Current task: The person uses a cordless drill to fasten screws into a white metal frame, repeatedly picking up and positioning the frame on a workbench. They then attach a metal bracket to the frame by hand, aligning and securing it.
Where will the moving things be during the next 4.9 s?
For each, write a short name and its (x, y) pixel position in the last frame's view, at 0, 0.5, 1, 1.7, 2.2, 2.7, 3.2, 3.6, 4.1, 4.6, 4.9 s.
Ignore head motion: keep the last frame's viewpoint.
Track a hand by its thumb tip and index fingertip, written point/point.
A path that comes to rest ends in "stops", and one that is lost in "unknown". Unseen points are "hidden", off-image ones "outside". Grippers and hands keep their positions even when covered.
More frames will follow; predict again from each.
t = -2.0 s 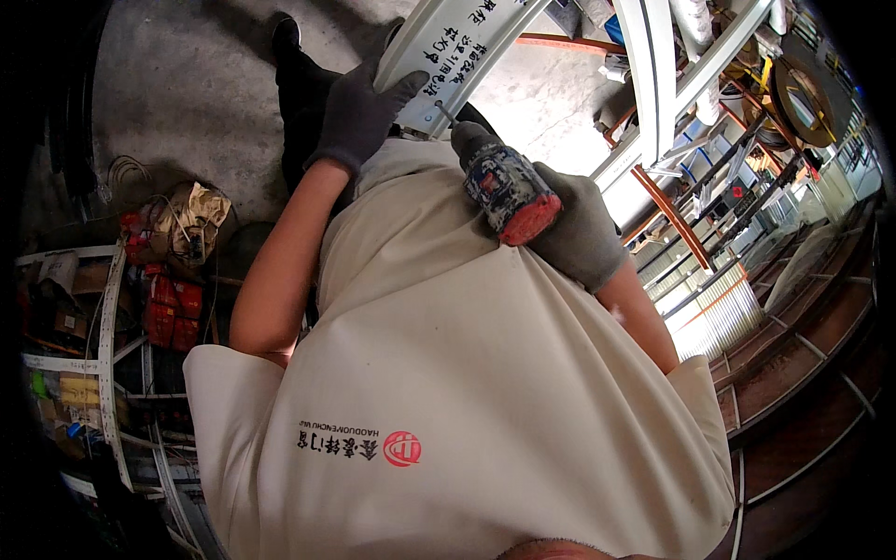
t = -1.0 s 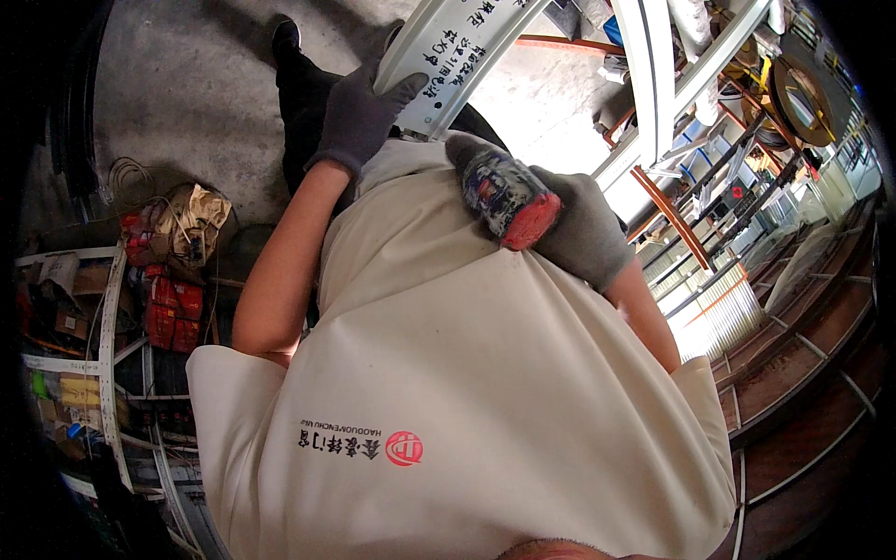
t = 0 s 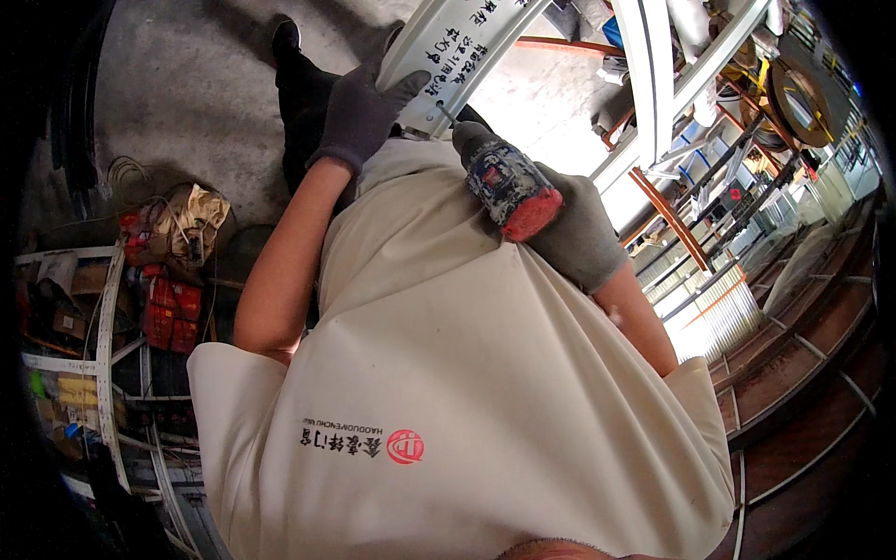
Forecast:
cordless drill with red end: (507, 182) (507, 184) (506, 183) (507, 180) (505, 180) (500, 181) (646, 154) (671, 37) (659, 12) (677, 35) hidden
long white profile with several lines of handwriting: (463, 35) (464, 35) (465, 36) (468, 34) (467, 34) (470, 32) outside outside hidden outside outside
left hand: (427, 79)/(405, 74) (426, 81)/(403, 78) (427, 81)/(405, 75) (427, 80)/(407, 73) (426, 81)/(407, 75) (427, 83)/(407, 76) (410, 92)/(394, 82) (360, 85)/(341, 88) (356, 88)/(332, 81) (425, 87)/(391, 14) (408, 95)/(398, 25)
right hand: (496, 218)/(506, 176) (503, 216)/(513, 185) (502, 215)/(512, 184) (508, 214)/(516, 188) (506, 209)/(514, 184) (503, 212)/(514, 186) (654, 165)/(662, 145) (697, 67)/(709, 56) (679, 38)/(687, 25) (709, 77)/(721, 76) (651, 161)/(679, 164)

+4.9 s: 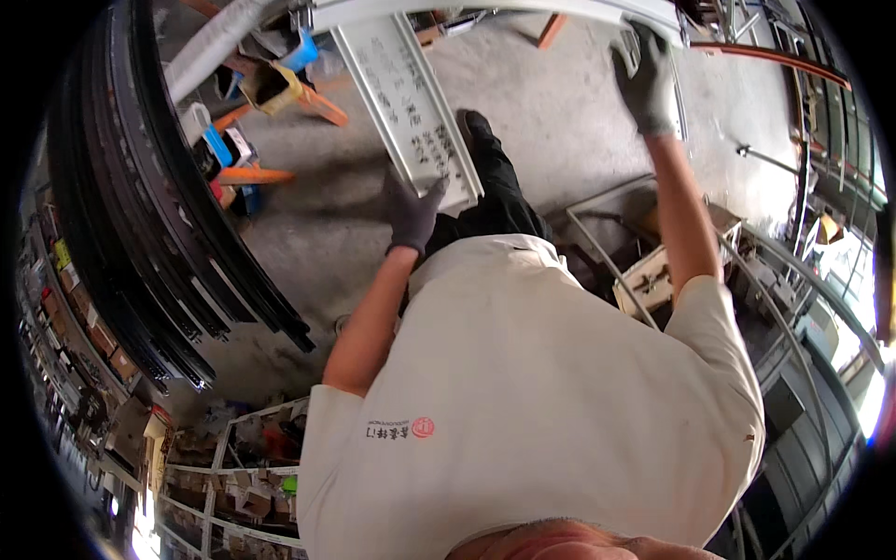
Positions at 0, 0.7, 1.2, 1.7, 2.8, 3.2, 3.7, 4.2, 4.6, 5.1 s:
long white profile with several lines of handwriting: (392, 77) (371, 80) (368, 68) (365, 65) (365, 67) (375, 50) outside outside outside outside
small metal block: hidden (458, 193) (453, 198) (449, 197) (457, 199) (474, 224) (639, 296) hidden hidden hidden
left hand: (445, 185)/(400, 156) (442, 177)/(449, 151) (442, 182)/(444, 150) (431, 161)/(454, 150) (438, 168)/(447, 154) (439, 165)/(449, 148) (437, 156)/(455, 138) (449, 171)/(470, 148) (458, 152)/(461, 131) (460, 95)/(453, 82)
right hand: (614, 48)/(626, 22) (450, 207)/(450, 195) (453, 206)/(448, 192) (447, 195)/(446, 183) (447, 197)/(444, 183) (471, 228)/(466, 225) (642, 295)/(632, 290) (523, 241)/(524, 240) (589, 224)/(588, 218) (577, 39)/outside

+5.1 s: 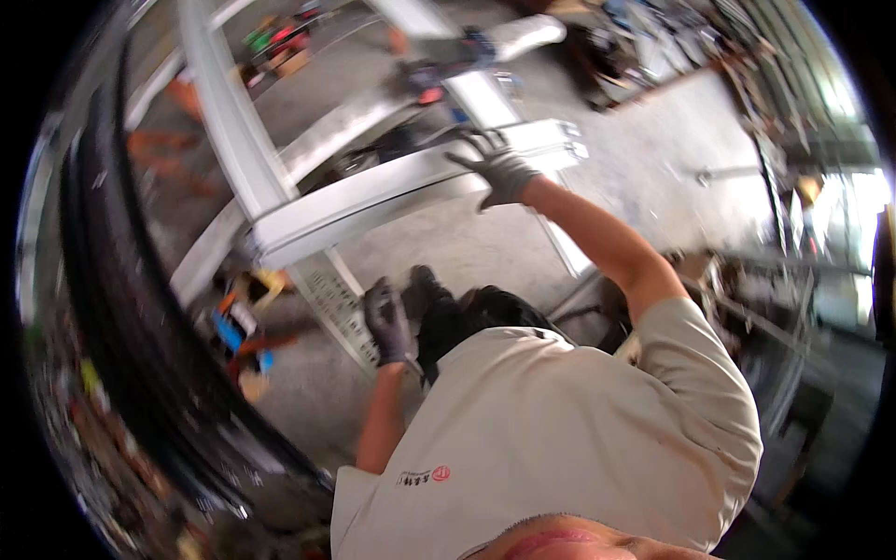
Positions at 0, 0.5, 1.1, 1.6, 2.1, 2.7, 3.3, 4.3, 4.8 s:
long white profile with several lines of handwriting: (259, 175) (222, 202) stops
short white profile with black seal: (413, 182) (395, 185) (466, 352) (496, 365) (533, 318) (653, 331) (639, 363) (675, 323) (683, 341)
silver corner bracket: hidden hidden hidden hidden (640, 251) (755, 368) (658, 358) (715, 311) (713, 324)
left hand: (394, 293)/(388, 281) (419, 359)/(406, 352) (441, 359)/(434, 347) (452, 386)/(450, 370) (430, 400)/(426, 370) (579, 320)/(595, 299) (629, 377)/(631, 331) (712, 322)/(716, 298) (712, 334)/(722, 316)
right hand: (483, 207)/(449, 152) (471, 199)/(424, 152) (573, 331)/(511, 297) (573, 346)/(556, 316) (640, 263)/(611, 260) (758, 330)/(744, 315) (696, 333)/(667, 329) (707, 303)/(673, 287) (716, 321)/(685, 288)

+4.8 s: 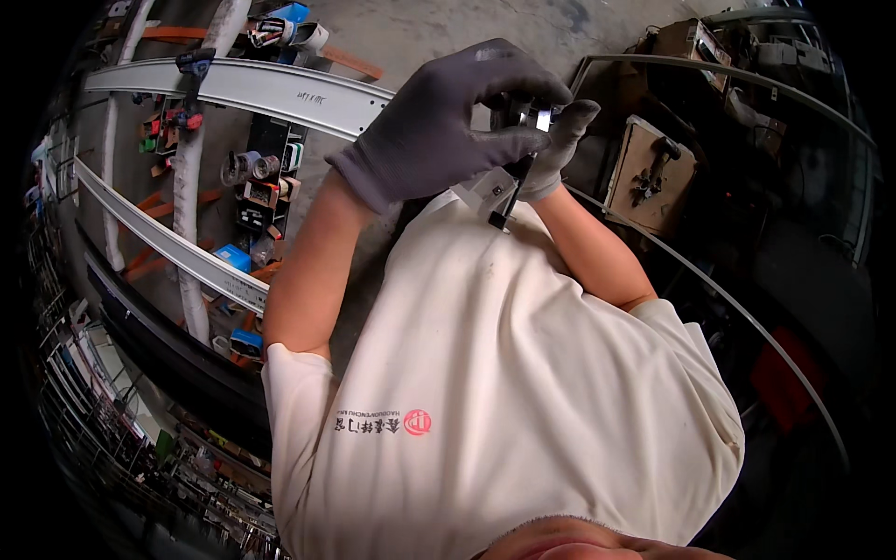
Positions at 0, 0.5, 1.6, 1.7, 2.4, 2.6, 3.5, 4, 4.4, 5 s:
short white profile with black seal: (511, 179) (505, 183) (442, 138) (443, 140) (440, 139) (434, 133) (434, 130) (435, 129) (433, 131) (437, 126)
silver corner bracket: (532, 123) (483, 151) (427, 139) (428, 143) (419, 149) (416, 144) (384, 121) (383, 114) (383, 109) (382, 101)
long white profile with short size marking: (252, 84) (252, 84) (252, 84) (252, 84) (252, 84) (252, 84) (252, 84) (252, 84) (252, 84) (264, 102)
left hand: (540, 146)/(557, 96) (473, 123)/(464, 121) (426, 134)/(429, 150) (427, 137)/(430, 152) (400, 148)/(409, 155) (399, 146)/(410, 151) (362, 164)/(369, 152) (329, 168)/(310, 163) (365, 103)/(352, 73) (370, 113)/(358, 91)
right hand: (600, 112)/(496, 81) (576, 134)/(492, 122) (436, 146)/(439, 137) (438, 148)/(441, 141) (431, 155)/(431, 140) (427, 146)/(427, 135) (425, 132)/(417, 120) (389, 132)/(385, 132) (389, 132)/(381, 127) (388, 132)/(387, 132)

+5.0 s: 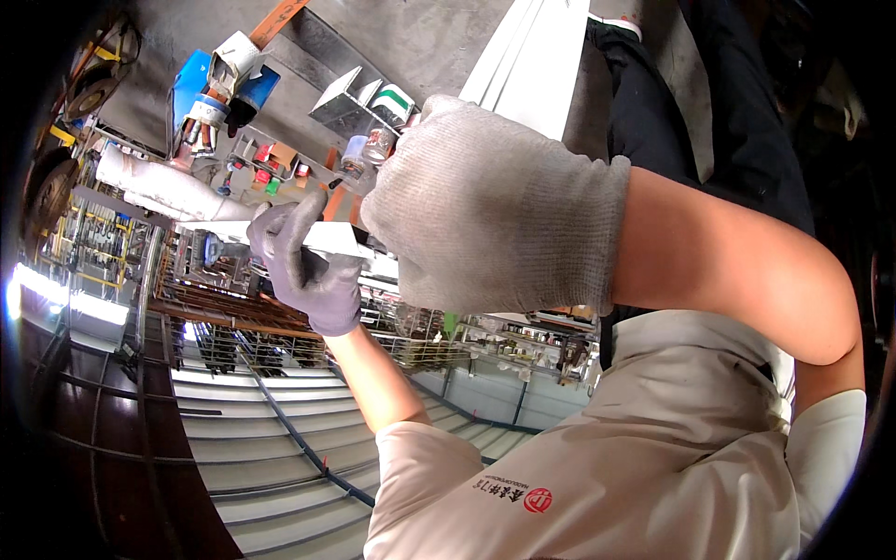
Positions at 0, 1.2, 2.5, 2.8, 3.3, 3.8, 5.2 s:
short white profile with black seal: (525, 70) (498, 61) (502, 48) (484, 47) (439, 59) (422, 149) (483, 174)
silver corner bracket: (357, 182) hidden (349, 178) (367, 186) (400, 202) (437, 219) (461, 188)
long white profile with short size marking: (280, 235) (289, 234) (283, 232) (284, 235) (276, 240) (289, 251) (289, 251)
left hand: (368, 247)/(313, 196) (374, 238)/(316, 193) (359, 246)/(325, 194) (362, 246)/(342, 208) (371, 240)/(346, 197) (433, 299)/(419, 272) (454, 195)/(414, 137)
right hand: (432, 249)/(433, 228) (426, 249)/(432, 233) (429, 267)/(430, 206) (438, 266)/(434, 221) (435, 238)/(417, 190) (429, 225)/(406, 165) (424, 218)/(295, 159)

